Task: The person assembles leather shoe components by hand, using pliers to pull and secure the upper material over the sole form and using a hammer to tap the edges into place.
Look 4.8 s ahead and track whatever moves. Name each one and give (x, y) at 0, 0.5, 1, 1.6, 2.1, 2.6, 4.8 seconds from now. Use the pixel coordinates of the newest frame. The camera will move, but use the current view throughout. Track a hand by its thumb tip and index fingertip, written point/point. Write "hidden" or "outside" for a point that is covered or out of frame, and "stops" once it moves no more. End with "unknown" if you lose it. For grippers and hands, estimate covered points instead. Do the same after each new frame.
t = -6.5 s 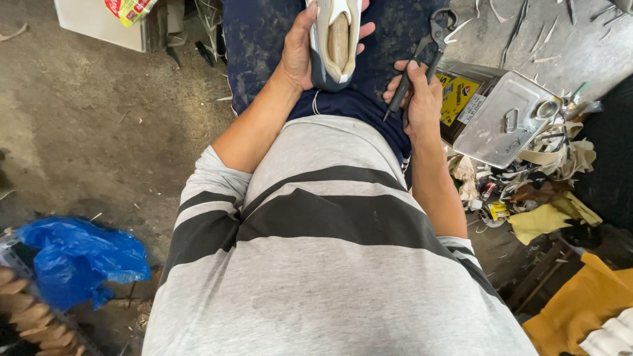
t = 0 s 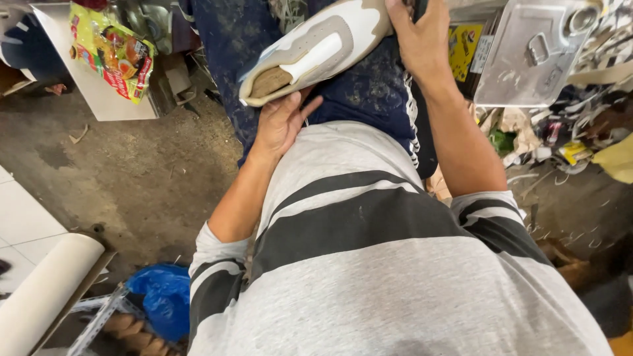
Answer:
white and beige shoe on a wooden last: (318, 51) (266, 6) (278, 20) outside outside outside hidden
black-handled metal pliers: hidden (380, 26) (386, 24) (371, 13) (373, 5) (376, 19) outside
left hand: (296, 93)/(299, 75) outside outside outside outside outside unknown
right hand: outside/(399, 5) (367, 34)/(359, 39) (370, 30)/(361, 37) (360, 15)/(352, 22) (363, 12)/(356, 19) (363, 18)/(354, 25) outside

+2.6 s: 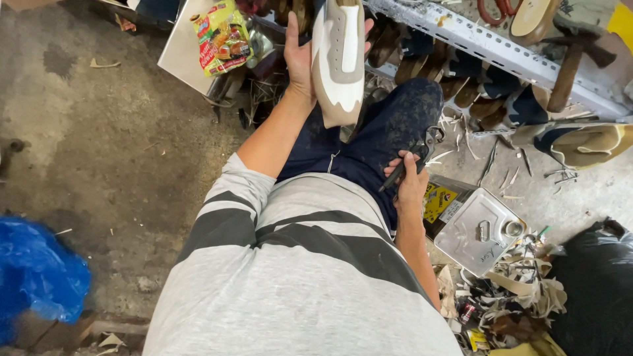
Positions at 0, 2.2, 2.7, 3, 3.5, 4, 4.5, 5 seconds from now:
white and beige shoe on a wooden last: (339, 51) hidden (376, 82) (386, 90) (384, 111) (378, 104) (378, 111) (372, 103)
black-handled metal pliers: (415, 158) (424, 114) (434, 121) (382, 143) (387, 170) (369, 153) (374, 164) (367, 148)
right hand: (410, 152)/(399, 153) (400, 111)/(407, 104) (420, 131)/(408, 129) (377, 163)/(364, 141) (393, 186)/(358, 185) (368, 167)/(368, 153) (373, 182)/(360, 176) (364, 163)/(359, 156)

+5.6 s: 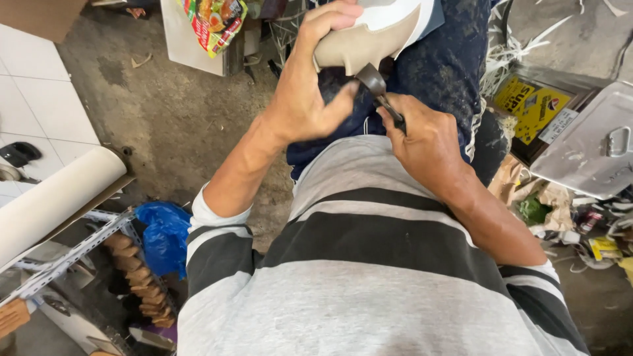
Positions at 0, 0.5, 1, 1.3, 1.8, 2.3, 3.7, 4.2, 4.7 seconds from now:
white and beige shoe on a wooden last: (378, 28) (375, 25) (373, 29) (375, 22) (381, 26) (365, 32) (357, 39) (381, 10) (408, 58)
black-handled metal pliers: (382, 97) (369, 93) (375, 69) (376, 64) (378, 82) (375, 62) (357, 77) (437, 143) (449, 141)
left hand: (355, 81)/(349, 21) (332, 26)/(320, 5) (330, 32)/outside (334, 27)/outside (356, 44)/(353, 10) (335, 33)/(322, 13) (337, 43)/(316, 17) (342, 39)/(325, 10) (376, 42)/(366, 36)
right hand: (384, 111)/(384, 101) (368, 111)/(370, 94) (385, 91)/(380, 90) (387, 87)/(387, 69) (390, 101)/(398, 92) (387, 85)/(384, 78) (365, 98)/(368, 86) (446, 144)/(446, 117) outside

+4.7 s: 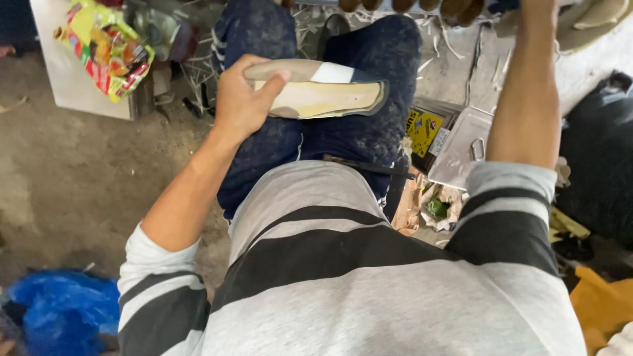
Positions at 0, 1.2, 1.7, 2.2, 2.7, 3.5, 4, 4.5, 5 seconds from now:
white and beige shoe on a wooden last: (315, 89) (299, 85) (306, 50) (308, 89) (344, 51) (317, 79) (320, 77) (317, 86) (316, 67)
black-handled metal pliers: (364, 165) (364, 165) (364, 165) (364, 165) (398, 181) (379, 169) (385, 138) (395, 134) (401, 132)
wooden-handled hammer: hidden (147, 106) (510, 5) (595, 3) stops
left hand: (285, 76)/(276, 70) (298, 82)/(284, 60) (312, 67)/(272, 24) (288, 98)/(317, 61) (324, 100)/(333, 31) (344, 84)/(335, 35) (285, 56)/(330, 35) (302, 95)/(333, 60) (264, 106)/(295, 47)
right hand: outside (314, 82)/(317, 67) outside (442, 51)/(450, 46) (409, 169)/(381, 160) (382, 150)/(365, 145) (383, 128)/(381, 112) (394, 124)/(392, 114) (400, 118)/(396, 107)

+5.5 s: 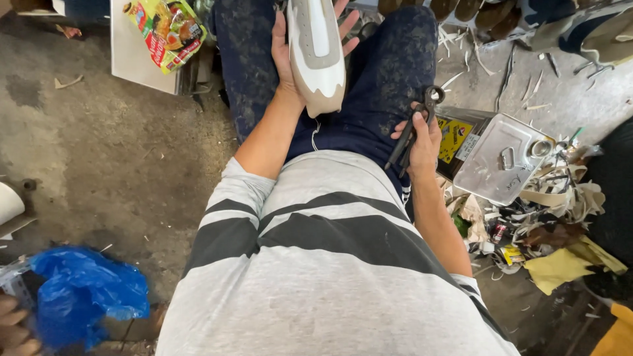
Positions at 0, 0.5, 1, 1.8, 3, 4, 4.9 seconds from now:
white and beige shoe on a wooden last: (316, 44) (319, 53) (314, 20) outside outside outside (319, 39)
left hand: (279, 19)/outside (274, 26)/(325, 1) outside outside outside outside (296, 20)/(331, 7)

